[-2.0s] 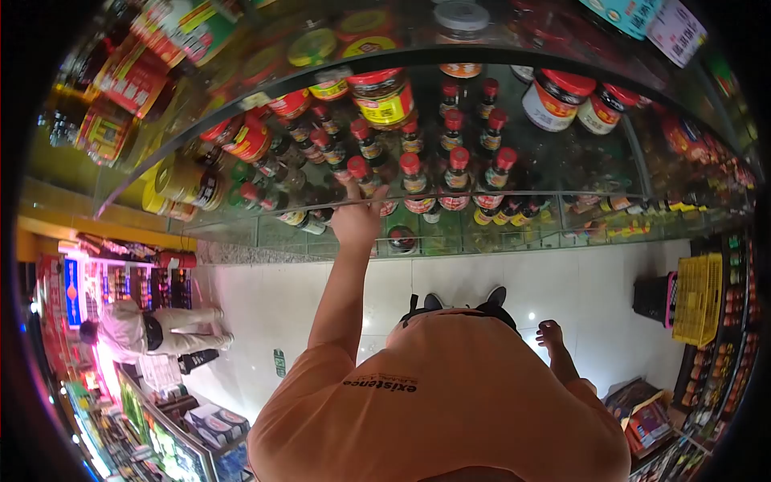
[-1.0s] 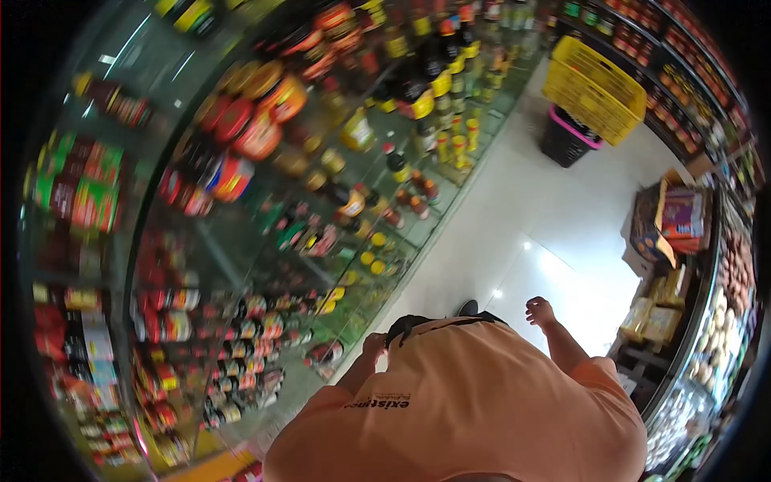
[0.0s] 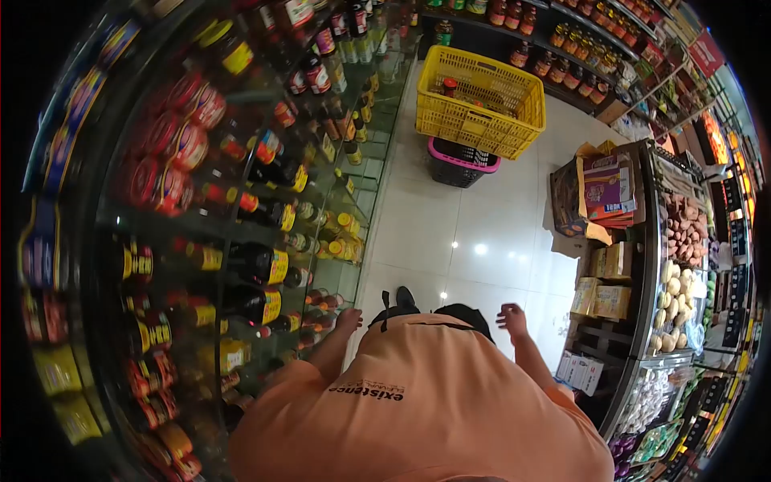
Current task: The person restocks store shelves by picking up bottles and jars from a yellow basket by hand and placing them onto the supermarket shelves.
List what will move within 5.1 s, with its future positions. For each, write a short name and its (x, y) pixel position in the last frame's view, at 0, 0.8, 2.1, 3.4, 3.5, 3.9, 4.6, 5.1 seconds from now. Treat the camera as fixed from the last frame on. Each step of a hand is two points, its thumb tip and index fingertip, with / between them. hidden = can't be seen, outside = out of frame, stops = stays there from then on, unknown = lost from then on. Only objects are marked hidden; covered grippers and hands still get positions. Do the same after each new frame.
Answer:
yellow-lidded jar with yellow label: hidden hidden (496, 136) (439, 79) (435, 82) (425, 79) (468, 79) (474, 105)
green-lidded bottle with green and white label: hidden hidden (476, 129) (476, 129) (473, 130) (476, 115) (516, 27) (497, 71)
left hand: (361, 311)/(361, 312) (406, 219)/(406, 224) (389, 185)/(389, 190) (426, 73)/(432, 81) (422, 77)/(428, 85) (414, 73)/(417, 84) (459, 78)/(462, 81) (474, 114)/(473, 105)
right hand: (502, 310)/(500, 309) (544, 214)/(543, 217) (493, 138)/(497, 135) (471, 111)/(474, 110) (467, 122)/(474, 120) (479, 108)/(482, 105) (522, 12)/(507, 13) (486, 52)/(477, 58)

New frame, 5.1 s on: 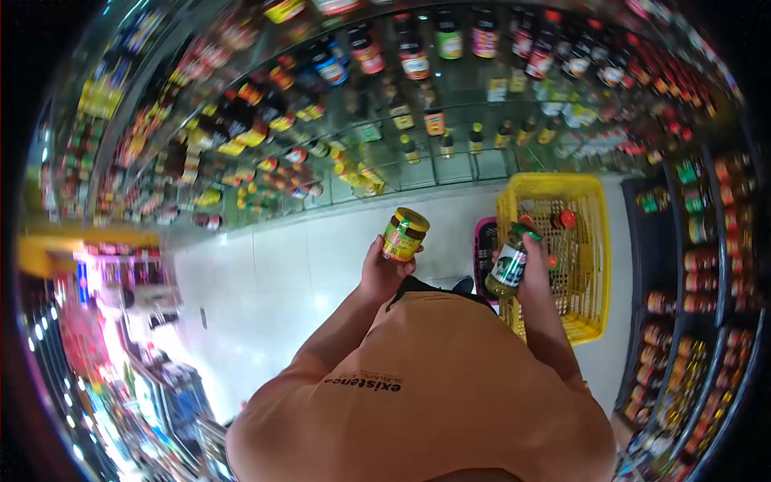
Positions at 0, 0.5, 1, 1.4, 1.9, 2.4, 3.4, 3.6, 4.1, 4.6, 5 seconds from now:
yellow-lidded jar with yellow label: (405, 235) (282, 264) (211, 311) (195, 309) (175, 285) (168, 278) (144, 299) (139, 291) (130, 275) (122, 266) (118, 267)
green-lidded bottle with green and white label: (511, 260) (372, 266) (265, 284) (243, 274) (206, 246) (193, 242) (159, 263) (149, 256) (128, 240) (121, 230) (123, 226)
left hand: (376, 235)/(410, 235) (261, 276)/(288, 257) (203, 323)/(219, 304) (189, 317)/(201, 301) (169, 293)/(181, 280) (163, 287)/(171, 274) (141, 304)/(146, 296) unknown
right hand: (524, 234)/(519, 225) (358, 242)/(363, 233) (248, 270)/(256, 262) (227, 266)/(236, 259) (192, 241)/(201, 236) (182, 239)/(190, 235) (152, 262)/(158, 256) (144, 256)/(148, 249) (128, 245)/(127, 235) (121, 236)/(120, 225) (122, 230)/(122, 221)

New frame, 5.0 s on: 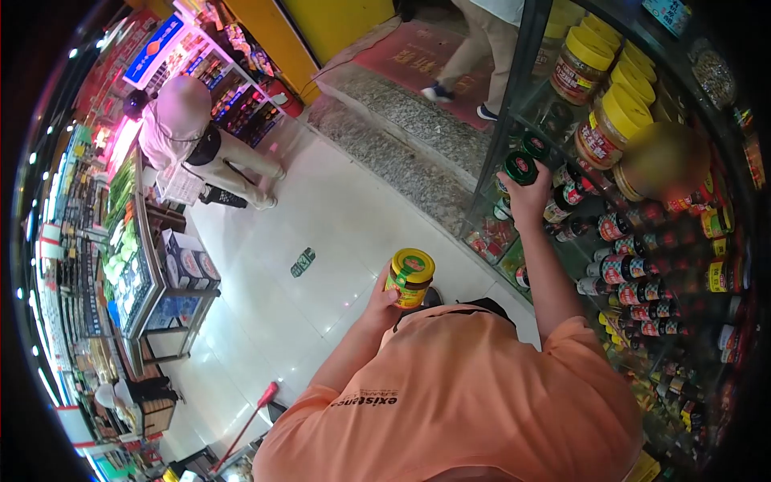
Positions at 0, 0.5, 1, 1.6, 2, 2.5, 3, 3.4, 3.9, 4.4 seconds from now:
yellow-lidded jar with yellow label: (410, 277) (419, 254) (526, 269) (721, 289) (724, 273) hidden hidden hidden hidden hidden
left hand: (394, 290)/(415, 262) (402, 265)/(426, 242) (520, 293)/(529, 253) (716, 307)/(722, 276) (717, 293)/(723, 260) (628, 411)/(630, 408) (598, 387)/(597, 381) (618, 419)/(615, 416) (629, 445)/(627, 443) unknown
right hand: (501, 175)/(532, 162) (501, 176)/(538, 160) (517, 295)/(526, 281) (537, 410)/(539, 409) (529, 440)/(529, 439) (551, 433)/(549, 432) (560, 479)/(558, 477) outside outside outside

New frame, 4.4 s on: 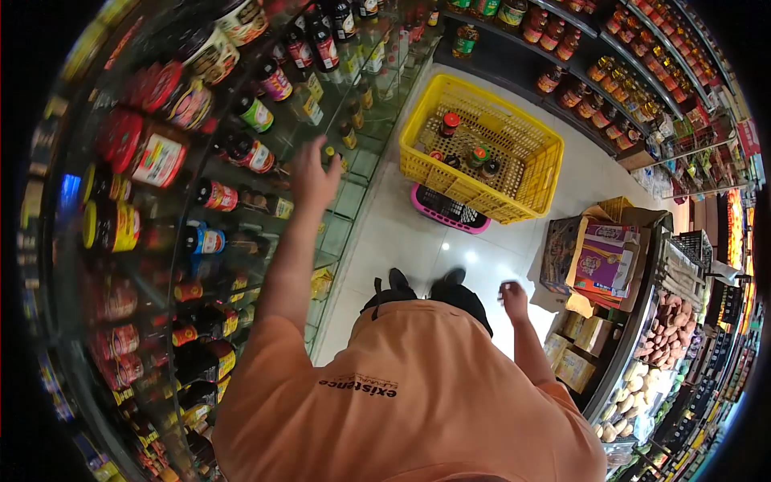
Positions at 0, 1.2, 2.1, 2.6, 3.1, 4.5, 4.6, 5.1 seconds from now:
black-lidded dark sauce jar: (452, 161) (450, 130) (454, 76) (384, 150) (353, 169) (364, 331) (347, 354) (260, 470)
short red-lidded jar with red label: (435, 157) (435, 157) (435, 157) (435, 157) (434, 151) (404, 156) (367, 201) (165, 432)
left hand: (338, 160)/(325, 144) (340, 138)/(322, 109) (413, 127)/(395, 110) (383, 178)/(378, 176) (351, 192)/(347, 196) (359, 333)/(368, 306) (346, 354)/(355, 326) (275, 464)/(269, 432)
right hand: (503, 287)/(502, 286) (451, 156)/(454, 146) (463, 110)/(449, 99) (436, 139)/(440, 131) (427, 153)/(438, 149) (410, 130)/(387, 129) (360, 185)/(342, 165) (179, 432)/(139, 421)

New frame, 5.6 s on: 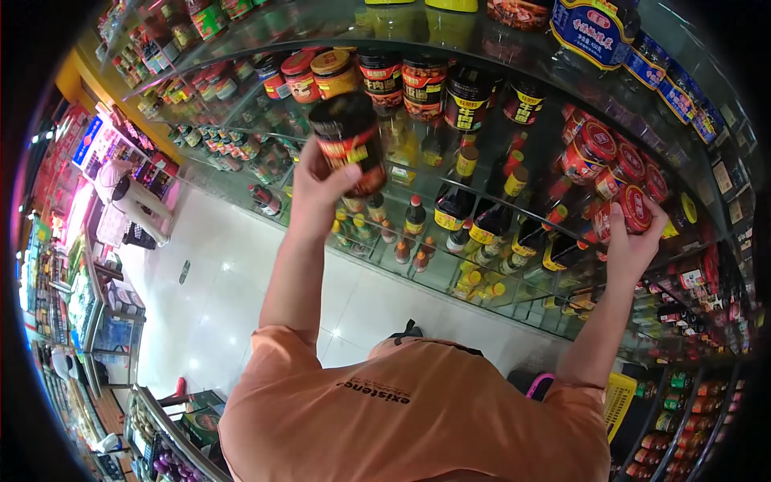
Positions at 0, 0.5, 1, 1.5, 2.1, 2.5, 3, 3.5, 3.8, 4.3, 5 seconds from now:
black-lidded dark sauce jar: (349, 145) (367, 95) (384, 81) (388, 78) hidden hidden hidden hidden hidden hidden hidden
short red-lidded jar with red label: (624, 213) (630, 206) (650, 201) (672, 206) hidden hidden hidden hidden hidden hidden hidden
tall red-lidded chili sauce jar: (596, 396) (596, 396) (596, 396) (596, 396) (596, 396) (596, 396) (596, 394) (612, 411) (609, 421) (567, 449) outside
left hand: (360, 167)/(349, 129) (371, 118)/(363, 90) (375, 118)/(358, 88) (410, 204)/(400, 194) (498, 366)/(498, 361) (494, 378)/(489, 373) (457, 403)/(448, 401) (509, 378)/(507, 373) (584, 390)/(577, 380) (567, 461)/(579, 441) outside
right hand: (617, 205)/(641, 197) (625, 203)/(645, 192) (635, 207)/(651, 197) (647, 234)/(659, 221) (609, 401)/(611, 398) (592, 418)/(596, 415) (601, 395)/(608, 394) (618, 423)/(626, 418) (616, 442)/(630, 433) (577, 473)/(595, 463) outside

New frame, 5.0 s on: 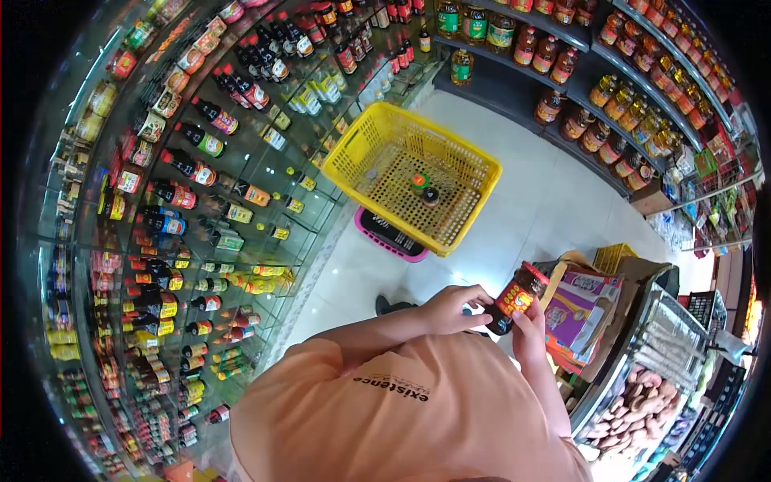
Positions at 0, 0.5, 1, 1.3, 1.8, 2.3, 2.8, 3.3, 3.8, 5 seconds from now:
tall red-lidded chili sauce jar: (516, 299) (561, 244) (571, 134) (566, 103) (574, 67) (516, 32) outside outside outside hidden
left hand: (486, 321)/(491, 298) (570, 243)/(568, 228) (579, 126)/(566, 120) (571, 92)/(563, 89) (481, 124)/(481, 128) (473, 116)/(474, 120) (434, 101)/(438, 103) (459, 95)/(459, 100) (443, 81)/(446, 82) (419, 166)/(404, 178)
right hand: (511, 313)/(518, 287) (567, 251)/(577, 231) (571, 131)/(574, 116) (571, 97)/(569, 88) (577, 55)/(570, 53) (514, 22)/(512, 20) outside outside outside (453, 51)/(450, 53)

